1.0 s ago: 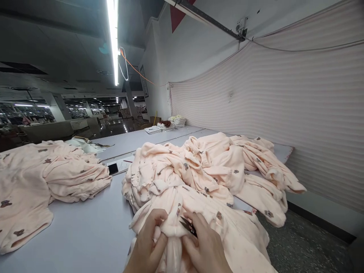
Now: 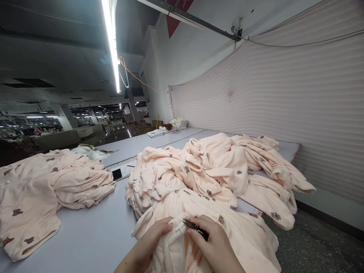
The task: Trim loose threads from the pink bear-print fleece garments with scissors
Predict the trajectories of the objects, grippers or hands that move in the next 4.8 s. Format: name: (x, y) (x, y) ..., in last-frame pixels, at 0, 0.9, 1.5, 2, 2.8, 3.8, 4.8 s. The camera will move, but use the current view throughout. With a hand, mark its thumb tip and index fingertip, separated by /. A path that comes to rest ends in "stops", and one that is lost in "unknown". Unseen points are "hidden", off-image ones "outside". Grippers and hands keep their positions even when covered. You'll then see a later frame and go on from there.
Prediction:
black thread snips: (196, 228) (205, 229) (230, 237) (219, 241) (197, 224) (194, 234) (228, 230)
pink bear-print fleece garment: (196, 234) (200, 235) (209, 239) (205, 243) (195, 234) (196, 237) (205, 236)
left hand: (173, 226)/(182, 223) (171, 222)/(178, 221) (187, 217)/(182, 225) (194, 243)/(188, 250) (171, 233)/(178, 233) (176, 233)/(184, 228) (201, 231)/(197, 233)
right hand: (191, 231)/(185, 228) (205, 230)/(199, 222) (227, 234)/(224, 228) (214, 242)/(209, 239) (193, 225)/(193, 227) (194, 236)/(188, 229) (221, 226)/(222, 226)

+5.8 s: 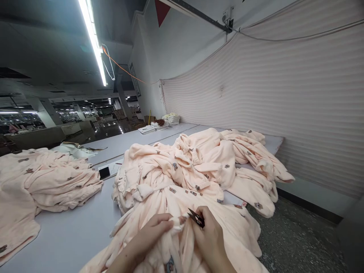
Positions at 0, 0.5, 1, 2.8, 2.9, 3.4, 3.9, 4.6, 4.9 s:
black thread snips: (196, 218) (189, 227) (190, 228) (180, 181) (176, 199) (186, 216) (191, 247) (181, 233) (183, 231)
pink bear-print fleece garment: (185, 231) (183, 228) (186, 230) (175, 194) (179, 194) (183, 228) (182, 233) (176, 228) (175, 230)
left hand: (173, 225)/(176, 230) (170, 222)/(173, 222) (170, 223)/(172, 222) (168, 188)/(171, 187) (167, 188)/(170, 186) (162, 272)/(163, 264) (176, 272)/(171, 256) (161, 241)/(168, 233) (159, 240)/(167, 228)
right hand: (195, 221)/(196, 222) (187, 230)/(181, 222) (186, 230)/(181, 223) (177, 184)/(170, 183) (175, 202)/(168, 204) (185, 216)/(176, 210) (192, 253)/(187, 246) (179, 236)/(174, 230) (179, 234)/(175, 233)

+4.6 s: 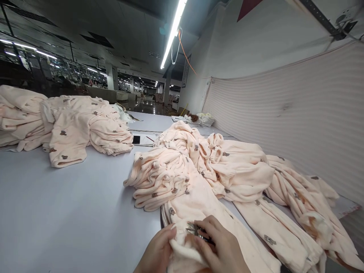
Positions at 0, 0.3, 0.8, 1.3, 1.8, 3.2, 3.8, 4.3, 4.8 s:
black thread snips: (200, 233) (202, 232) (201, 234) (183, 259) (198, 238) (198, 223) (198, 225) outside (214, 268)
pink bear-print fleece garment: (202, 226) (200, 227) (199, 230) (204, 231) (202, 231) (201, 230) (206, 234) (212, 237) (210, 243)
left hand: (179, 227)/(188, 224) (178, 225)/(189, 219) (180, 227)/(191, 223) (183, 206)/(189, 202) (182, 248)/(181, 235) (173, 220)/(185, 214) (180, 224)/(188, 215) (192, 210)/(195, 201) (190, 272)/(188, 261)
right hand: (197, 234)/(192, 225) (198, 232)/(192, 228) (197, 234)/(192, 227) (193, 268)/(187, 260) (194, 242)/(191, 238) (194, 224)/(190, 218) (194, 228)/(189, 226) outside/(202, 267) outside

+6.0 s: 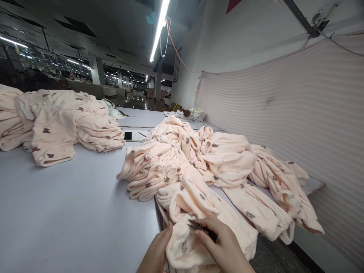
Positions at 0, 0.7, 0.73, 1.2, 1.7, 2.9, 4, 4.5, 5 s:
black thread snips: (202, 228) (203, 224) (205, 224) (202, 242) (199, 256) (208, 232) (204, 219) (211, 210) (201, 232)
pink bear-print fleece garment: (199, 222) (202, 223) (202, 224) (203, 221) (203, 226) (207, 218) (203, 210) stops
left hand: (174, 221)/(189, 219) (183, 215)/(194, 211) (184, 212)/(194, 209) (179, 208)/(180, 204) (191, 266)/(189, 258) (183, 234)/(180, 223) (181, 207)/(192, 203) (189, 211)/(196, 200) (184, 184)/(182, 173)
right hand: (196, 228)/(193, 224) (204, 227)/(199, 222) (206, 229)/(200, 224) (204, 248)/(196, 244) (199, 264)/(181, 260) (215, 240)/(203, 225) (202, 222)/(197, 208) (204, 209)/(200, 202) (192, 235)/(190, 226)

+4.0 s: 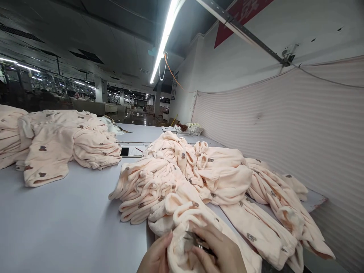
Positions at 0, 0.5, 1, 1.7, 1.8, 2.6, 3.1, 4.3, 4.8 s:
black thread snips: (198, 242) (205, 231) (196, 259) (189, 243) (185, 246) (177, 241) (186, 238) (188, 241) (192, 231)
pink bear-print fleece garment: (196, 231) (195, 234) (197, 235) (188, 232) (188, 230) (183, 224) (188, 235) stops
left hand: (174, 229)/(186, 224) (182, 233)/(189, 220) (179, 202)/(177, 190) (172, 258)/(169, 245) (170, 247)/(171, 241) (164, 244)/(164, 236) (155, 234)/(169, 230) (164, 229)/(178, 225) (161, 224)/(178, 222)
right hand: (196, 246)/(190, 230) (198, 231)/(194, 222) (186, 264)/(184, 253) (183, 246)/(180, 244) (183, 252)/(177, 246) (174, 263)/(172, 233) (181, 240)/(179, 236) (182, 245)/(178, 238) (185, 230)/(181, 229)

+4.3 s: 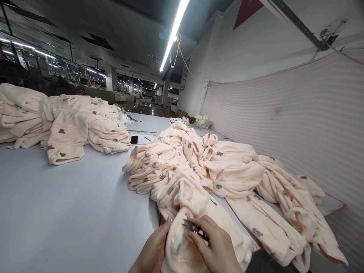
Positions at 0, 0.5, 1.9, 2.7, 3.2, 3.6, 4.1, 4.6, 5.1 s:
black thread snips: (196, 229) (201, 220) (206, 234) (195, 237) (199, 223) (195, 226) (200, 229) (187, 266) (196, 220)
pink bear-print fleece garment: (198, 224) (197, 224) (199, 223) (198, 223) (199, 218) (197, 219) (199, 221) (205, 220) (198, 215)
left hand: (174, 215)/(188, 213) (170, 210)/(187, 210) (165, 209)/(168, 211) (180, 239)/(174, 231) (174, 217)/(184, 215) (173, 219)/(185, 214) (181, 223)/(190, 215) (191, 201)/(193, 195) (189, 234)/(186, 222)
right hand: (191, 231)/(187, 224) (194, 218)/(189, 217) (196, 232)/(198, 240) (195, 249)/(190, 235) (194, 227)/(192, 219) (194, 226)/(190, 219) (197, 229)/(193, 223) outside/(189, 263) (191, 218)/(189, 221)

